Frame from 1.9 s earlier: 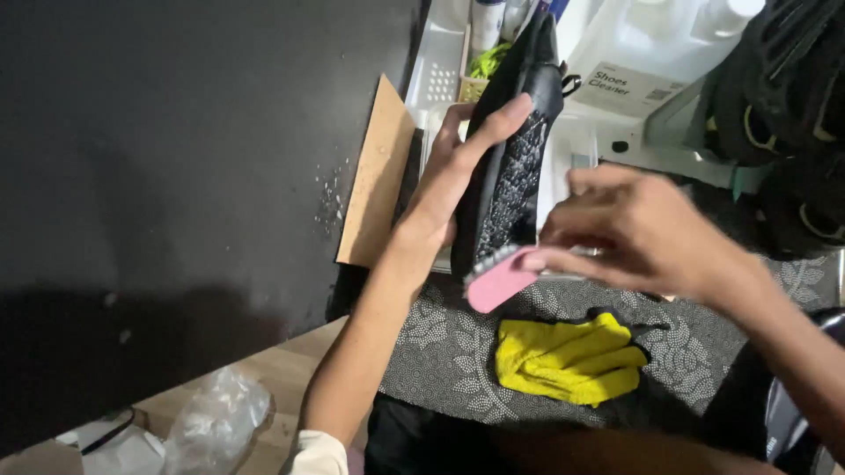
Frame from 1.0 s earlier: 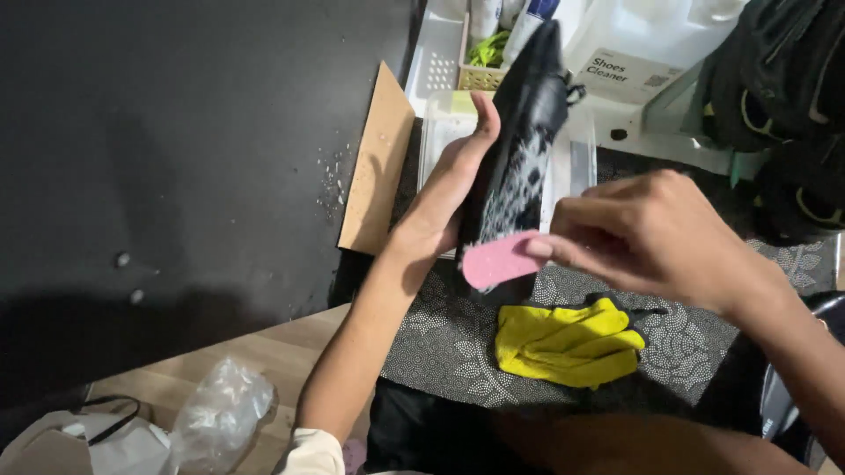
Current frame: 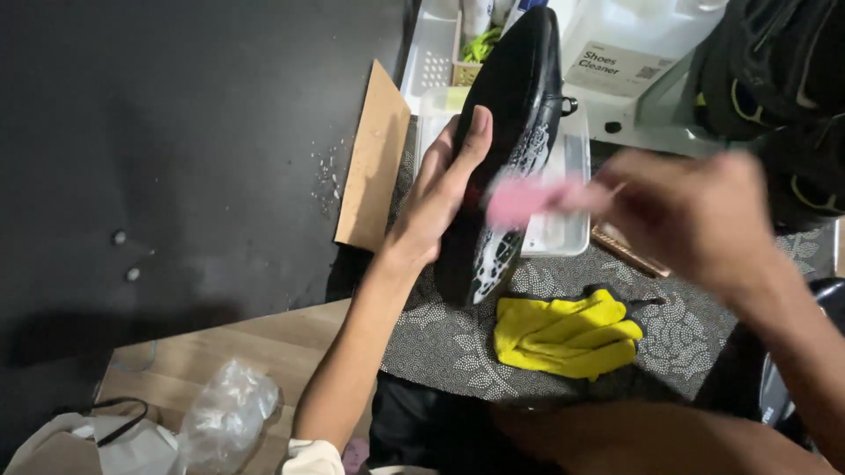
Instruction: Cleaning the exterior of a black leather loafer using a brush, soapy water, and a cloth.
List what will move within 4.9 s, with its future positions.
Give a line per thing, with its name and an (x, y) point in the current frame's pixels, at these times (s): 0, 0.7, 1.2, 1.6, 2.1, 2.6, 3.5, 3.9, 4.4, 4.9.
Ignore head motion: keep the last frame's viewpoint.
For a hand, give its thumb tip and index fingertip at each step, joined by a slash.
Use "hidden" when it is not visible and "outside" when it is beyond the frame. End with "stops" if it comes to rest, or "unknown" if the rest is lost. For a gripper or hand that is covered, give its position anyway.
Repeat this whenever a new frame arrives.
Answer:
black leather loafer: (508, 154) (499, 157) (493, 147) (504, 151) (505, 133) (492, 113) (484, 84) (489, 78) (491, 89) (471, 107)
pink scrub brush: (531, 198) (584, 127) (511, 237) (556, 162) (530, 251) (530, 239) (545, 185) (533, 189) (499, 206) (521, 176)
left hand: (487, 128)/(491, 104) (468, 127)/(471, 103) (450, 114)/(500, 113) (462, 105)/(489, 97) (465, 90)/(523, 97) (448, 66)/(520, 112) (421, 31)/(511, 38) (431, 28)/(516, 49) (438, 44)/(500, 69) (422, 53)/(483, 80)
right hand: (569, 217)/(607, 220) (601, 162)/(611, 168) (552, 211)/(552, 221) (580, 159)/(578, 171) (557, 228)/(563, 222) (553, 214)/(557, 214) (569, 167)/(573, 170) (558, 169)/(559, 169) (534, 168)/(542, 173) (548, 149)/(563, 176)

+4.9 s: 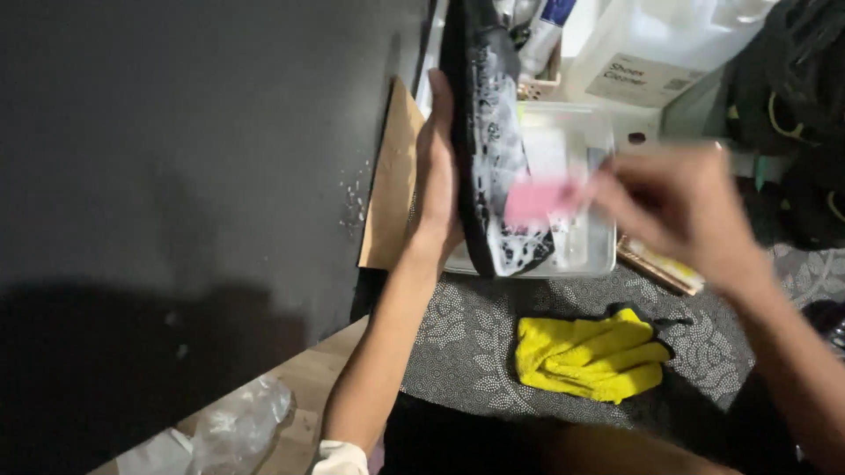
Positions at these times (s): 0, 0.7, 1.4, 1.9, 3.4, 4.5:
black leather loafer: (492, 132) (501, 154) (487, 141) (481, 134) (447, 172) (444, 205)
pink scrub brush: (545, 201) (518, 219) (528, 188) (537, 176) (519, 172) (502, 232)
left hand: (441, 78)/(504, 101) (450, 109)/(492, 94) (449, 115)/(442, 103) (437, 113)/(426, 94) (397, 131)/(418, 123) (392, 175)/(452, 160)
right hand: (576, 175)/(590, 200) (556, 215)/(567, 216) (563, 186)/(581, 195) (568, 199)/(587, 202) (543, 187)/(553, 180) (518, 239)/(518, 249)

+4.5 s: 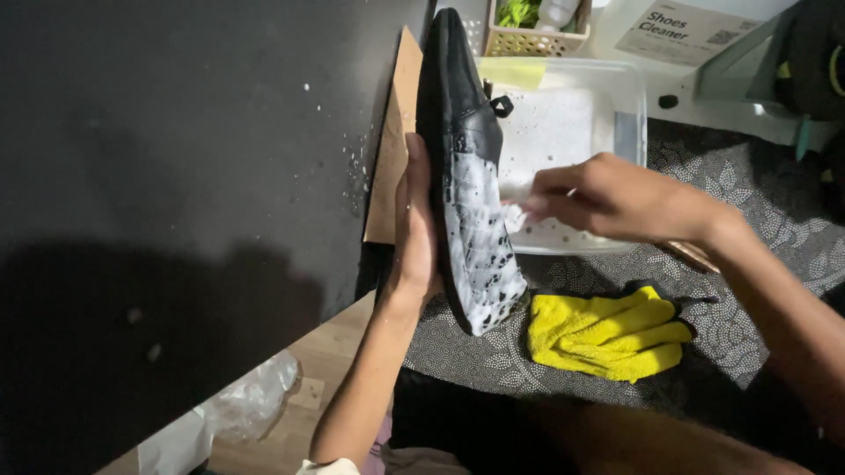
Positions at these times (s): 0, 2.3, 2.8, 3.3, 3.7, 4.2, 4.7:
black leather loafer: (466, 178) (522, 95) (519, 91) (523, 94) (527, 100) (535, 103) (544, 115)
pink scrub brush: (524, 208) (590, 197) (602, 192) (597, 180) (576, 233) (565, 240) (574, 213)
left hand: (411, 143)/(475, 127) (463, 31)/(470, 16) (465, 16)/outside (472, 16)/(526, 17) (463, 59)/(471, 11) (487, 67)/(477, 33) (499, 87)/(500, 63)
right hand: (542, 216)/(540, 227) (636, 196)/(628, 192) (650, 191)/(641, 192) (648, 187)/(642, 184) (639, 204)/(620, 207) (628, 223)/(611, 224) (654, 191)/(636, 194)

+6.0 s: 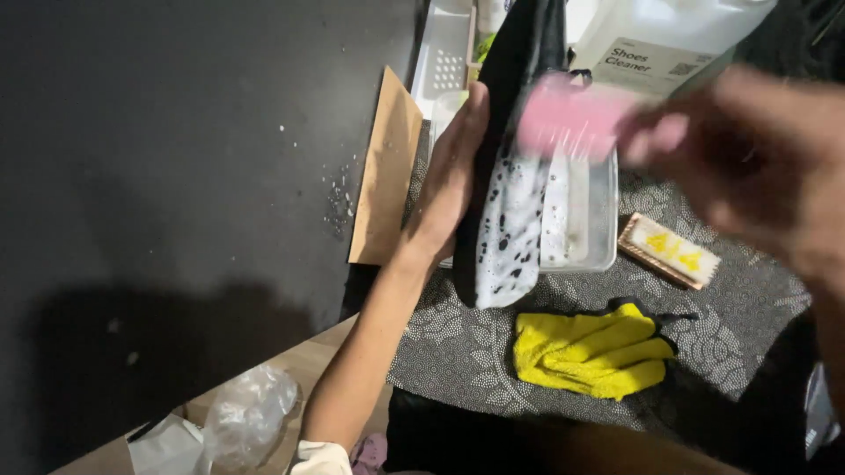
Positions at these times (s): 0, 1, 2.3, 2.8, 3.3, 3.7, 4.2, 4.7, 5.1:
black leather loafer: (511, 158) (460, 139) (445, 169) (438, 169) (438, 167) (486, 163) (488, 118) (505, 96) (477, 87)
pink scrub brush: (584, 119) (584, 149) (563, 138) (497, 233) (549, 176) (557, 110) (534, 217) (552, 134) (575, 181)
left hand: (476, 103)/(484, 71) (405, 65)/(510, 65) (387, 120)/(472, 108) (382, 125)/(469, 112) (383, 118)/(462, 125) (437, 102)/(516, 121) (443, 65)/(463, 38) (450, 37)/outside (408, 41)/outside
right hand: (635, 162)/(625, 163) (627, 161)/(637, 154) (591, 147)/(609, 138) (512, 242)/(508, 243) (598, 183)/(583, 189) (595, 147)/(609, 136) (587, 204)/(575, 206) (597, 134)/(590, 137) (630, 155)/(617, 154)

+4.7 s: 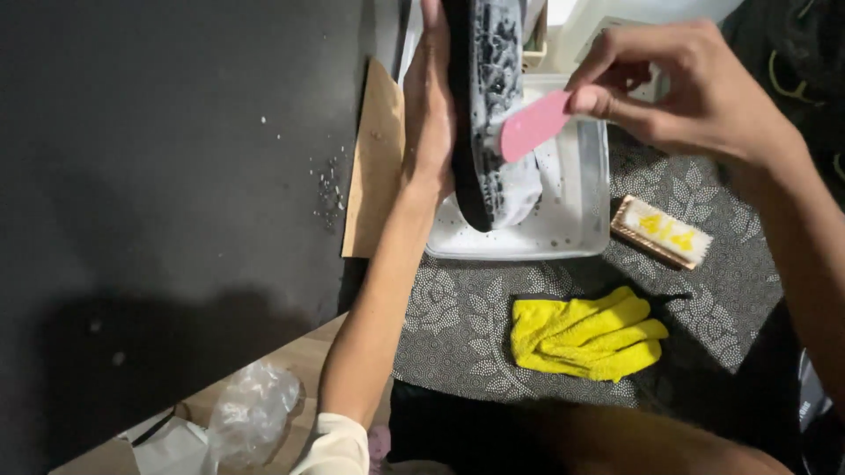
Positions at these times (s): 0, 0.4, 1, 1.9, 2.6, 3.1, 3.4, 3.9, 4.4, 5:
black leather loafer: (490, 86) (462, 78) (461, 83) (492, 86) (491, 77) (490, 80) (468, 83) (487, 84) (503, 76) (492, 86)
pink scrub brush: (539, 123) (563, 169) (553, 165) (540, 203) (524, 200) (518, 206) (554, 191) (568, 109) (547, 173) (528, 187)
left hand: (432, 28)/outside (390, 34)/outside (393, 56)/(383, 3) (429, 28)/outside (447, 31)/outside (438, 10)/outside (414, 25)/outside (442, 62)/(451, 19) (465, 63)/(471, 50) (440, 54)/(446, 23)
right hand: (582, 121)/(576, 124) (616, 141)/(603, 141) (607, 166)/(594, 163) (593, 186)/(578, 190) (591, 176)/(580, 184) (571, 188)/(558, 189) (612, 176)/(603, 182) (633, 110)/(620, 133) (627, 154)/(616, 157) (594, 189)/(586, 174)

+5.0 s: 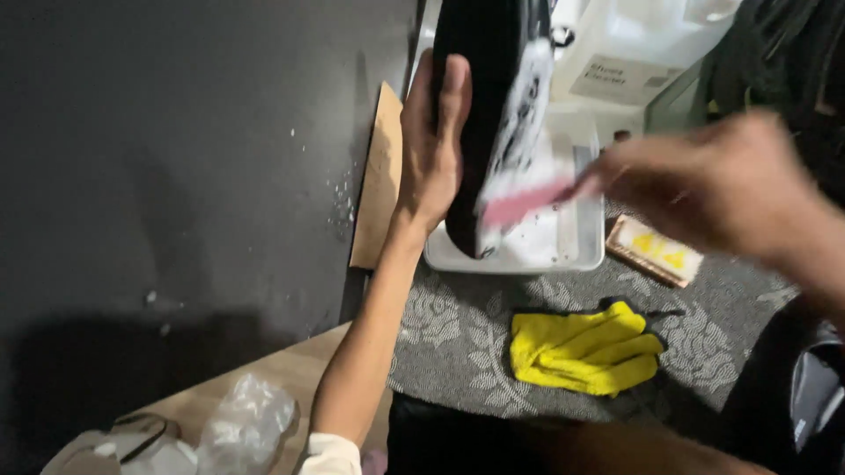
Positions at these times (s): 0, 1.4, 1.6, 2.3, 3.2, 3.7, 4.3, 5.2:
black leather loafer: (499, 106) (474, 118) (483, 104) (490, 103) (507, 113) (508, 117) (501, 132) (500, 162)
pink scrub brush: (531, 199) (563, 213) (589, 187) (620, 166) (605, 201) (597, 217) (589, 191) (511, 240)
left hand: (453, 75)/(458, 49) (403, 47)/(456, 28) (402, 59)/(444, 28) (402, 68)/(453, 33) (429, 70)/(499, 60) (431, 76)/(497, 66) (442, 73)/(507, 68) (446, 115)/(501, 102)
right hand: (593, 202)/(585, 188) (609, 202)/(602, 215) (614, 199)/(616, 219) (636, 197)/(642, 232) (642, 200)/(639, 211) (653, 218)/(662, 222) (629, 207)/(622, 221) (582, 214)/(574, 223)

